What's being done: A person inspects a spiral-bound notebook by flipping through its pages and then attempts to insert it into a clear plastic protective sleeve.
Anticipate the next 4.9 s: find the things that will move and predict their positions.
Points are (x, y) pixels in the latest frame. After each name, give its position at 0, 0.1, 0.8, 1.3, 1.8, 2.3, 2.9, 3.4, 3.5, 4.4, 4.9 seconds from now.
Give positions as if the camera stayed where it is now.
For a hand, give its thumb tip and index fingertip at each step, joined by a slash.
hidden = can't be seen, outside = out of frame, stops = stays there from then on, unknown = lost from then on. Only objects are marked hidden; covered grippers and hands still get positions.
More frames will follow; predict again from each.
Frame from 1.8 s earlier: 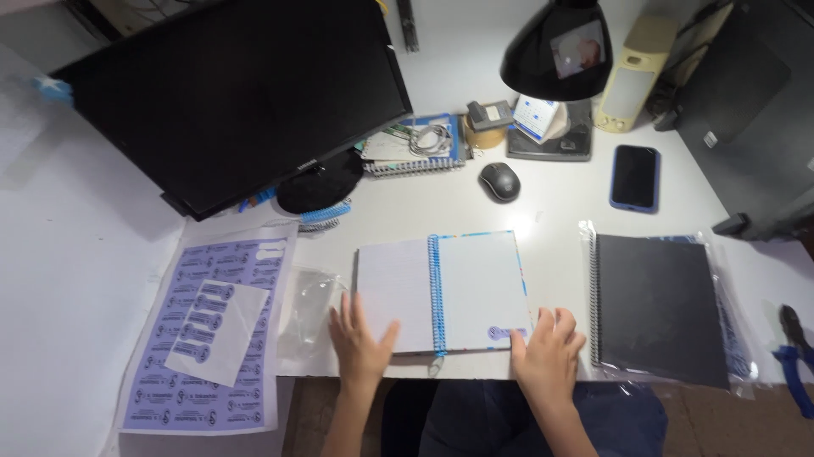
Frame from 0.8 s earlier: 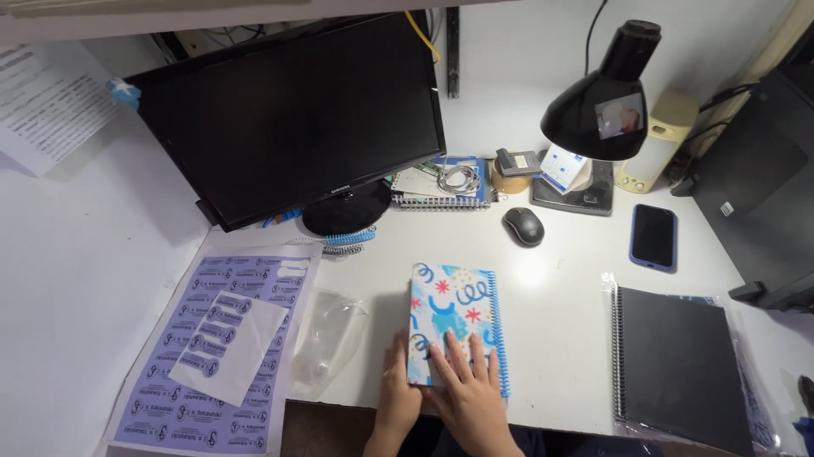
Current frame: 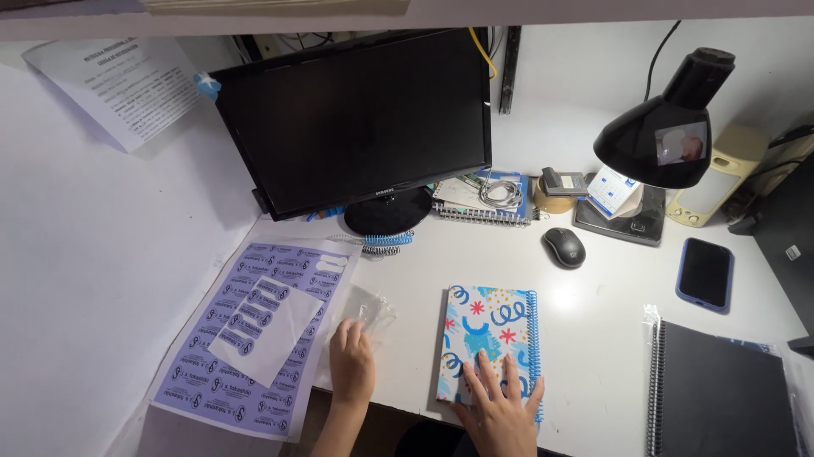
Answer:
clear plastic sleeve: (357, 333) (361, 331) (440, 407) (480, 403) (517, 451) outside outside outside outside outside outside
left hand: (356, 335)/(361, 328) (371, 341)/(363, 347) (408, 349)/(421, 348) (420, 349)/(414, 368) (467, 447)/(477, 414) outside outside outside outside outside outside
right hand: (453, 406)/(466, 366) (452, 406)/(466, 366) (493, 364)/(481, 331) (557, 368)/(548, 411) (583, 410)/(583, 429) outside outside outside outside outside outside

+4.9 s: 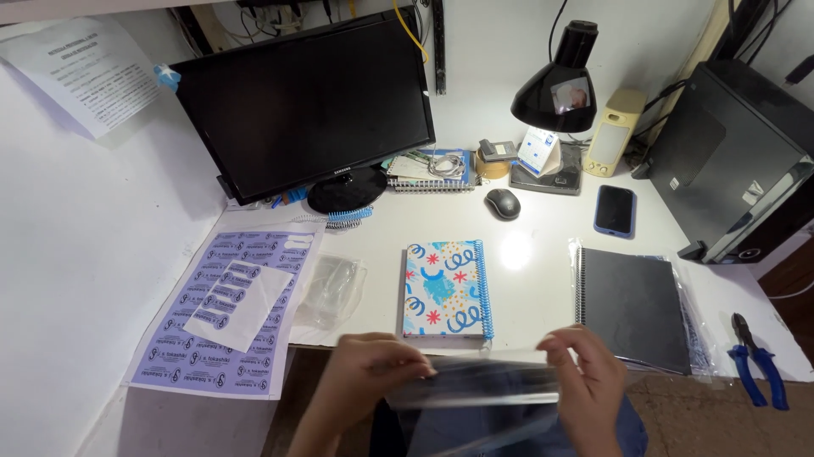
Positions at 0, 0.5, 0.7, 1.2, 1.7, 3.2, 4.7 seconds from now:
clear plastic sleeve: (483, 400) (474, 377) (464, 382) (450, 397) (450, 395) (479, 349) (466, 381)
left hand: (429, 369)/(429, 368) (420, 333)/(417, 343) (433, 335)/(411, 368) (444, 353)/(444, 343) (447, 346)/(444, 356) (390, 314)/(396, 321) (464, 358)/(463, 350)
right hand: (550, 337)/(539, 351) (557, 328)/(542, 309) (458, 360)/(460, 324) (461, 343)/(459, 350) (467, 342)/(470, 375) (584, 319)/(577, 320) (497, 333)/(495, 333)

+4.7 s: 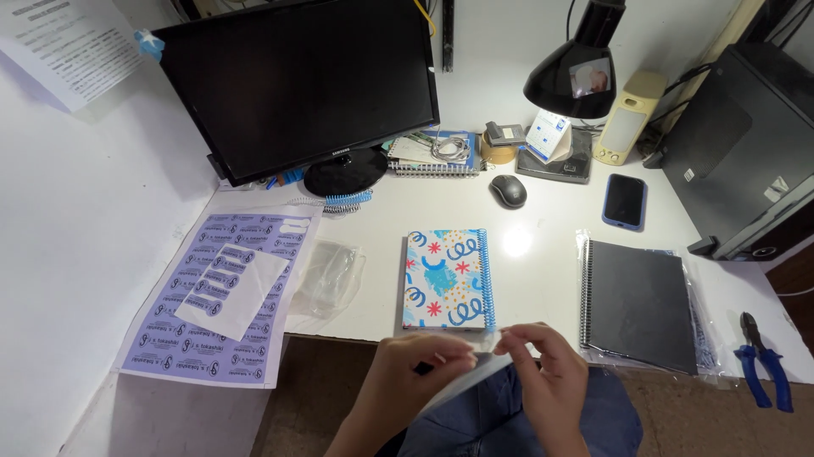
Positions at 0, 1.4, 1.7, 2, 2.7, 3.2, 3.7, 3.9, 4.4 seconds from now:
clear plastic sleeve: (473, 387) (476, 404) (472, 408) (470, 410) (465, 405) (463, 413) (462, 400) (463, 400) (478, 389)
left hand: (472, 364)/(471, 354) (476, 351)/(470, 360) (471, 347)/(459, 373) (482, 370)/(477, 367) (486, 366)/(471, 386) (463, 349)/(442, 360) (415, 331)/(417, 337) (419, 320)/(403, 352) (427, 323)/(426, 330)
right hand: (507, 336)/(505, 336) (485, 357)/(483, 351) (486, 352)/(486, 360) (495, 346)/(493, 363) (501, 349)/(499, 366) (487, 358)/(486, 352) (549, 330)/(529, 339) (540, 339)/(531, 337) (541, 336)/(534, 327)

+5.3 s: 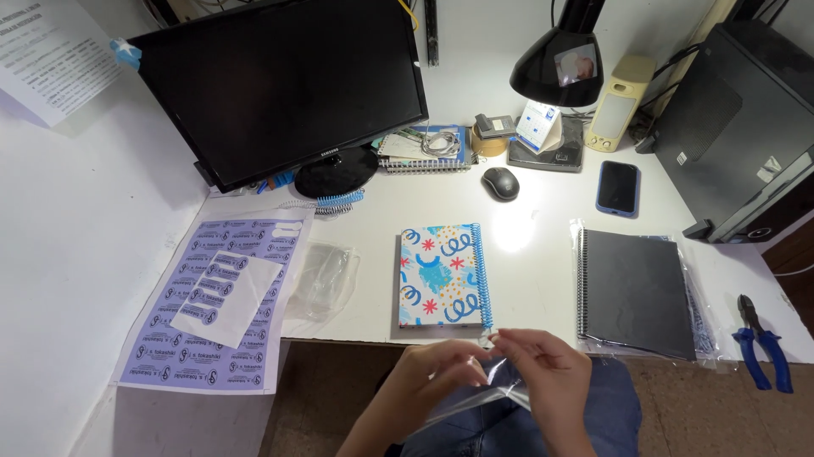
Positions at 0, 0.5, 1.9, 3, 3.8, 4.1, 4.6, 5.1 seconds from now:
clear plastic sleeve: (477, 400) (480, 406) (474, 412) (470, 408) (501, 405) (484, 391) (471, 404) (468, 406)
left hand: (480, 372)/(487, 366) (475, 348)/(460, 380) (484, 362)/(481, 364) (471, 357)/(473, 361) (482, 404)/(492, 388) (473, 365)/(455, 385) (485, 374)/(475, 379) (462, 354)/(452, 367)
right hand: (497, 342)/(501, 335) (495, 363)/(491, 347) (494, 349)/(491, 348) (489, 352)/(487, 352) (548, 315)/(538, 318) (543, 326)/(534, 300) (480, 365)/(469, 355) (490, 374)/(478, 360)

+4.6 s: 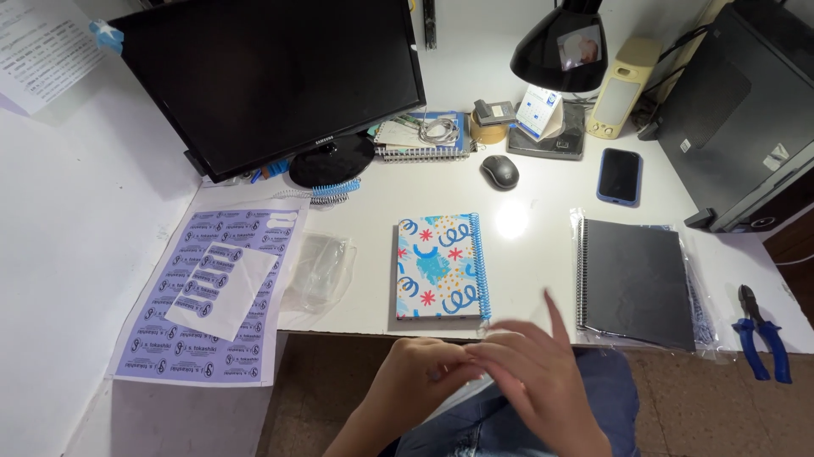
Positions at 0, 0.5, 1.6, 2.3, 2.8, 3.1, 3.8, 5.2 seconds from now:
clear plastic sleeve: (468, 400) (465, 402) (463, 408) (462, 404) (469, 402) (464, 392) (493, 381) (490, 366)
left hand: (482, 369)/(473, 373) (459, 349)/(449, 362) (463, 343)/(449, 376) (459, 342)/(436, 366) (466, 351)/(468, 347) (475, 352)/(473, 352) (409, 327)/(409, 326) (405, 344)/(412, 335)
right hand: (478, 361)/(467, 350) (488, 370)/(476, 355) (467, 356)/(464, 354) (482, 349)/(490, 388) (495, 339)/(494, 343) (483, 342)/(480, 343) (612, 314)/(598, 332) (580, 343)/(576, 351)

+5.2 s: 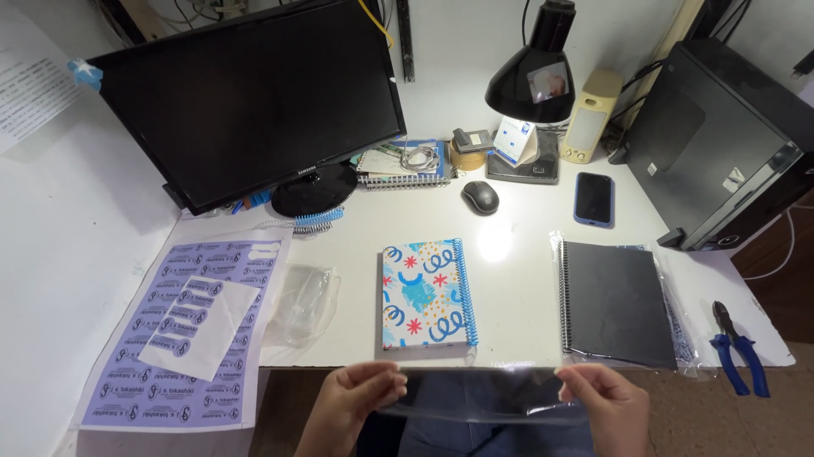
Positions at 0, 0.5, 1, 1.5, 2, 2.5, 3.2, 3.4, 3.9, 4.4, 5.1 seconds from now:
clear plastic sleeve: (477, 396) (460, 402) (477, 403) (469, 408) (473, 394) (472, 383) (456, 398) (485, 397) (468, 413) (450, 427) (454, 430)
left hand: (390, 378)/(397, 367) (389, 381)/(381, 379) (396, 372)/(399, 373) (389, 381)/(385, 371) (396, 357)/(399, 363) (394, 349)/(391, 332) (351, 346)/(352, 335) (385, 383)/(396, 370) (377, 376)/(363, 403) (454, 385)/(458, 389) (478, 381)/(473, 380)
right hand: (565, 368)/(561, 376) (569, 391)/(547, 376) (573, 378)/(564, 390) (562, 419)/(553, 400) (552, 374)/(549, 410) (567, 394)/(554, 387) (567, 352)/(549, 339) (579, 345)/(575, 341) (575, 334)/(582, 393) (466, 364)/(459, 350) (489, 363)/(492, 383)

